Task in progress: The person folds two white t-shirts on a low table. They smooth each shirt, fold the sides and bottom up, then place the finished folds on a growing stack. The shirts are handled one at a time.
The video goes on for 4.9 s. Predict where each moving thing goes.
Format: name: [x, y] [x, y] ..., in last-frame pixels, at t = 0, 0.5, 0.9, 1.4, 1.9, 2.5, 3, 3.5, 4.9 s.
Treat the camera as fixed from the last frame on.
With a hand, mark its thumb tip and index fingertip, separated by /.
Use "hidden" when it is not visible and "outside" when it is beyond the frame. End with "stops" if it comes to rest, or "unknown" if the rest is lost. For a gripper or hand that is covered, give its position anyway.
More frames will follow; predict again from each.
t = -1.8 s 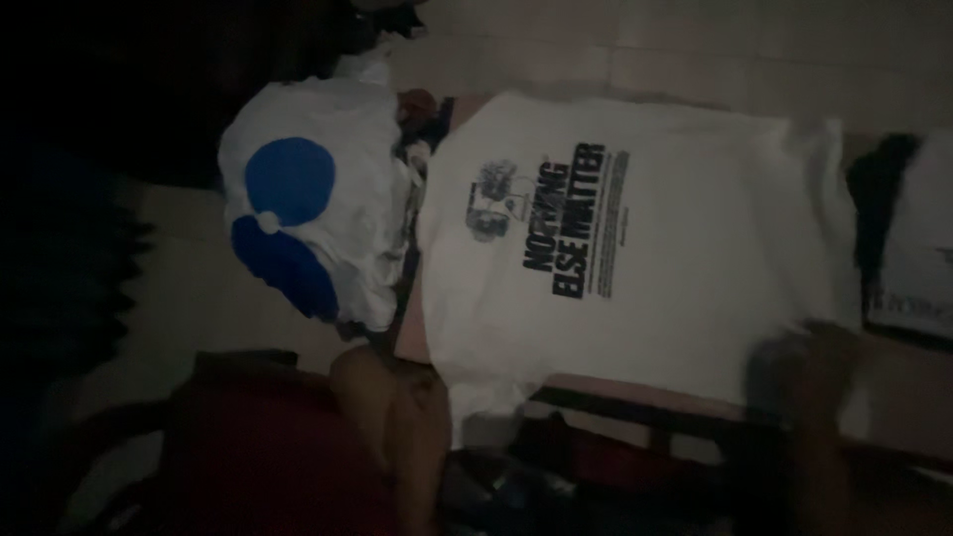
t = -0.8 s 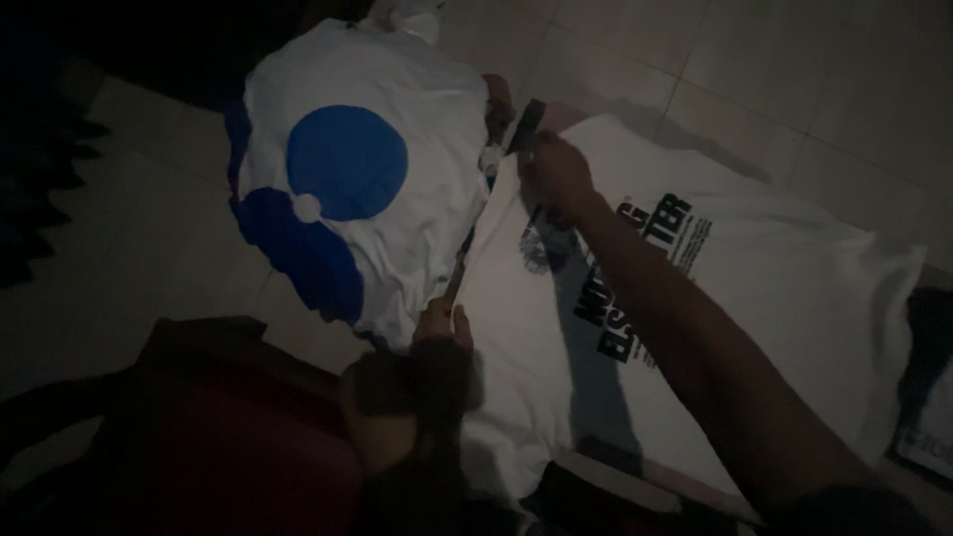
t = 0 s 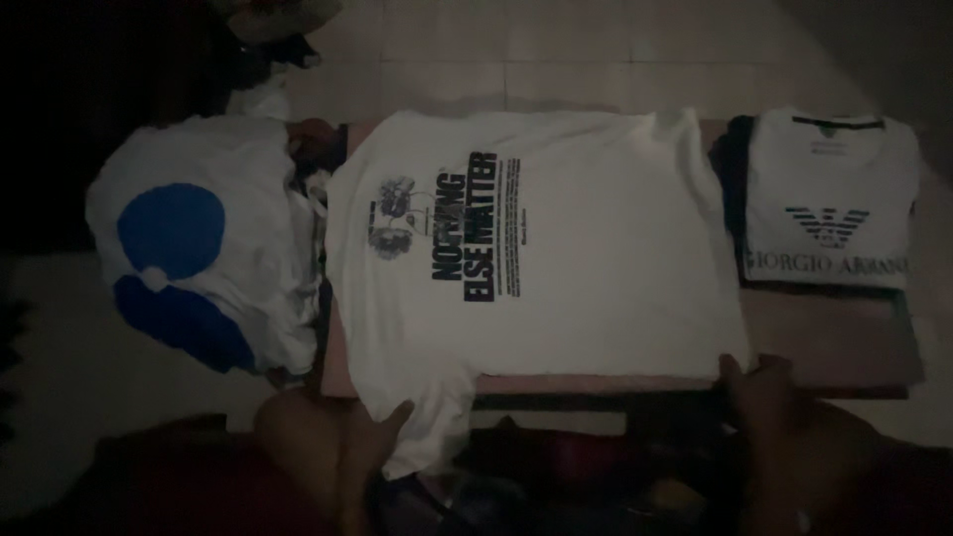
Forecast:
white t-shirt with black "Nothing Else Matter" print: [536, 250] [525, 247] [533, 228] [528, 225] [546, 228] [548, 240] [546, 265] [532, 259] [543, 257]
left hand: [411, 396]/[388, 388] [356, 412]/[332, 407] [329, 323]/[325, 310] [346, 289]/[342, 281] [361, 315]/[343, 307] [315, 317]/[309, 312] [350, 355]/[342, 347] [346, 342]/[344, 340] [338, 330]/[329, 340]
right hand: [720, 354]/[762, 358] [729, 350]/[750, 352] [742, 294]/[758, 288] [717, 294]/[741, 291] [738, 309]/[750, 311] [747, 311]/[752, 315] [559, 297]/[571, 285] [421, 235]/[435, 227] [535, 300]/[540, 293]

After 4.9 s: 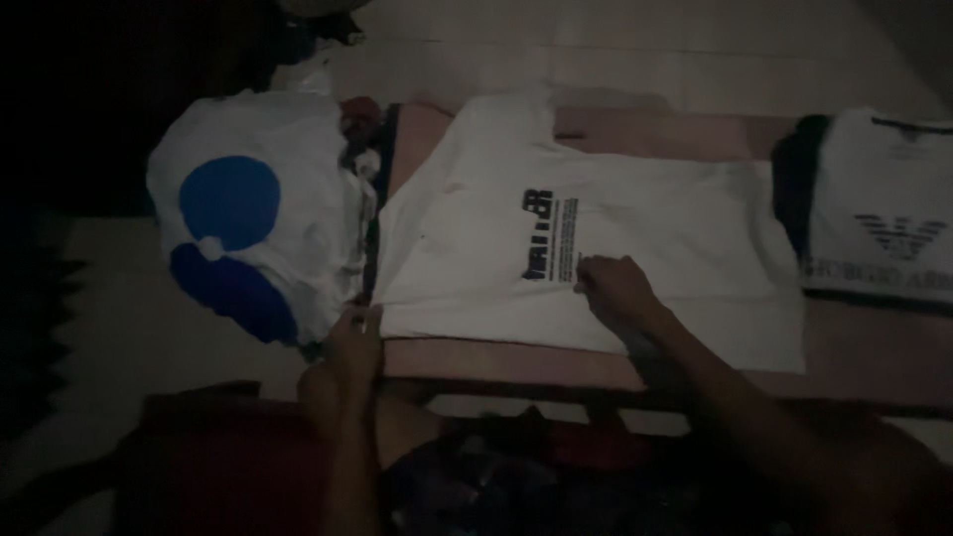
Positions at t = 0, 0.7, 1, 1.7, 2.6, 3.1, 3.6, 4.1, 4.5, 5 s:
white t-shirt with black "Nothing Else Matter" print: [588, 246] [571, 254] [572, 256] [610, 253] [590, 281] [578, 289] [584, 289] [590, 283] [584, 315] [582, 318]
left hand: [379, 307]/[369, 315] [557, 340]/[550, 298] [542, 341]/[533, 302] [399, 315]/[384, 322] [398, 343]/[371, 336] [555, 219]/[569, 194] [480, 151]/[477, 135] [459, 161]/[458, 138] [470, 335]/[468, 303] [488, 289]/[459, 260]
right hand: [577, 289]/[582, 283] [720, 314]/[722, 280] [739, 317]/[770, 282] [800, 351]/[808, 370] [800, 350]/[810, 359] [725, 202]/[716, 186] [741, 216]/[773, 210] [777, 224]/[790, 219] [800, 316]/[789, 297] [774, 303]/[795, 285]

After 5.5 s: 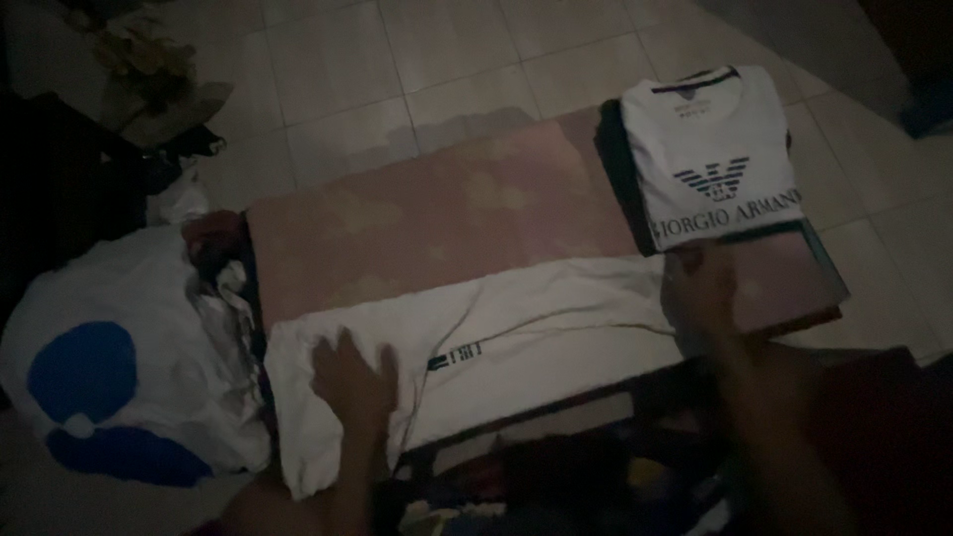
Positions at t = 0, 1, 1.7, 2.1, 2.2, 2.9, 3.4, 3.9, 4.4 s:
white t-shirt with black "Nothing Else Matter" print: [474, 345] [477, 302] [474, 299] [480, 300] [480, 299] [470, 324] [480, 325] [490, 332] [500, 333]
left hand: [394, 354]/[353, 336] [298, 185]/[288, 171] [297, 185]/[298, 160] [317, 173]/[304, 161] [313, 182]/[303, 168] [361, 396]/[350, 366] [382, 318]/[349, 289] [377, 330]/[350, 311] [437, 399]/[429, 383]
right hand: [665, 266]/[681, 260] [637, 150]/[645, 148] [639, 166]/[635, 157] [638, 163]/[643, 160] [638, 158]/[641, 156] [644, 283]/[641, 271] [594, 274]/[595, 231] [595, 280]/[599, 245] [454, 389]/[430, 363]

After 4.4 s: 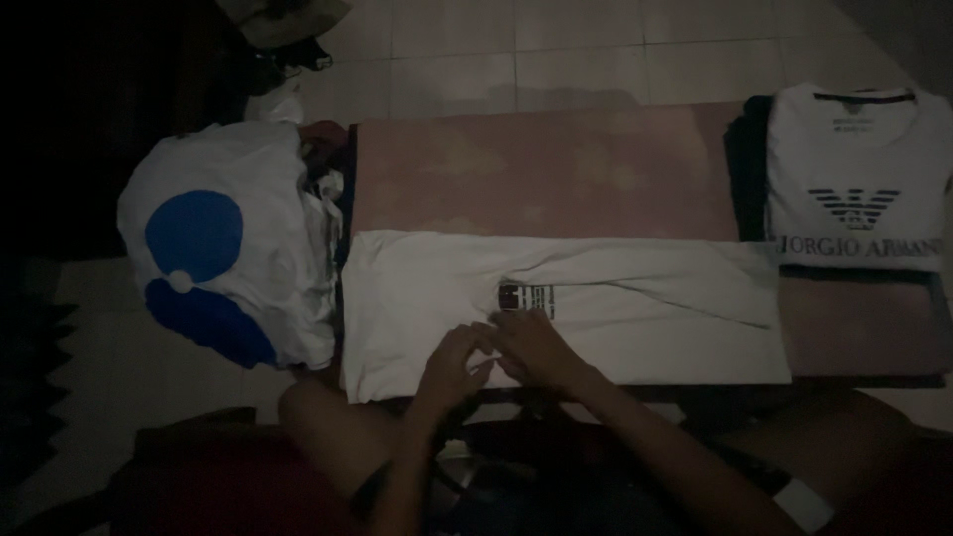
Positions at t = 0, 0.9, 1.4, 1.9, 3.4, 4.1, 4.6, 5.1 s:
white t-shirt with black "Nothing Else Matter" print: [563, 310] [556, 315] [556, 313] [540, 303] [545, 316] [532, 311] [533, 300] [548, 306]
left hand: [487, 365]/[482, 347] [426, 374]/[426, 357] [424, 348]/[425, 338] [443, 305]/[418, 275] [405, 242]/[406, 243] [460, 269]/[443, 238] [461, 272]/[439, 238] [567, 260]/[569, 230]
right hand: [506, 358]/[486, 327] [500, 372]/[490, 353] [496, 334]/[496, 345] [594, 304]/[591, 297] [692, 221]/[698, 224] [707, 221]/[709, 224] [718, 193]/[724, 190] [737, 312]/[754, 313]

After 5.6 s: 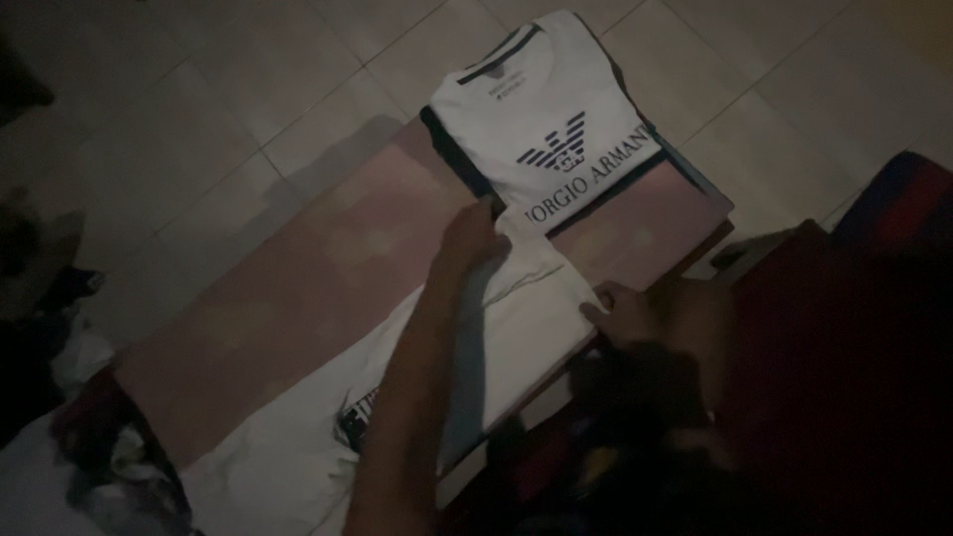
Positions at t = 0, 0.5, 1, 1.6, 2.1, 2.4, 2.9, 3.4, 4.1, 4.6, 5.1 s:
white t-shirt with black "Nothing Else Matter" print: [410, 399] [375, 429] [362, 440] [324, 444] [296, 449] [277, 451] [295, 441] [291, 444] [275, 456] [270, 423] [372, 441]
left hand: [502, 239]/[498, 208] [418, 289]/[418, 290] [403, 301]/[403, 291] [373, 314]/[375, 307] [202, 427]/[202, 426] [192, 469]/[193, 438] [283, 498]/[237, 508] [278, 517]/[255, 510] [238, 503]/[216, 501] [250, 476]/[209, 448] [250, 497]/[255, 459]
right hand: [585, 309]/[600, 301] [504, 410]/[508, 397] [507, 405]/[513, 388] [447, 445]/[456, 418] outside/[282, 529] [257, 523]/[262, 490] [301, 405]/[278, 361] [308, 473]/[272, 432] [284, 516]/[252, 494] [310, 407]/[299, 379] [448, 350]/[446, 330]

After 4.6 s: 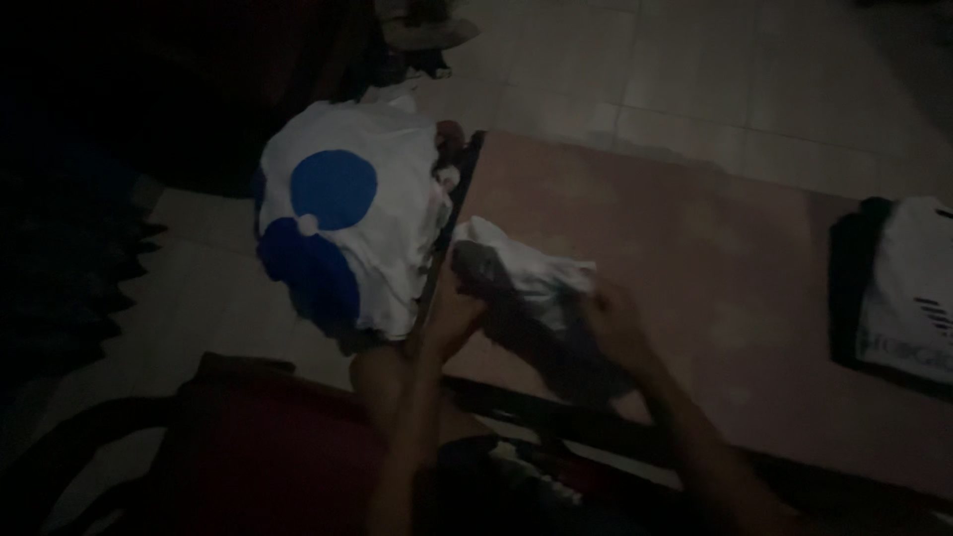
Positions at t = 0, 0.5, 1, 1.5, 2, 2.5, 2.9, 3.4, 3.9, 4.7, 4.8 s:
white t-shirt with black "Nothing Else Matter" print: [533, 283] [660, 363] [634, 296] [627, 296] [621, 296] [633, 292] [632, 299] [625, 313] [756, 314] [917, 294] [905, 301]
left hand: [482, 303]/[470, 259] [566, 318]/[570, 298] [579, 285]/[546, 271] [542, 327]/[541, 328] [546, 334]/[530, 328] [583, 283]/[555, 273] [581, 284]/[560, 279] [579, 292]/[546, 277] [719, 320]/[691, 277] [867, 301]/[831, 258] [851, 323]/[819, 289]
right hand: [583, 299]/[579, 275] [777, 357]/[758, 342] [709, 322]/[718, 330] [674, 370]/[684, 366] [665, 391]/[692, 373] [693, 305]/[702, 311] [689, 296]/[692, 296] [689, 309]/[691, 297] [839, 317]/[843, 288] outside outside

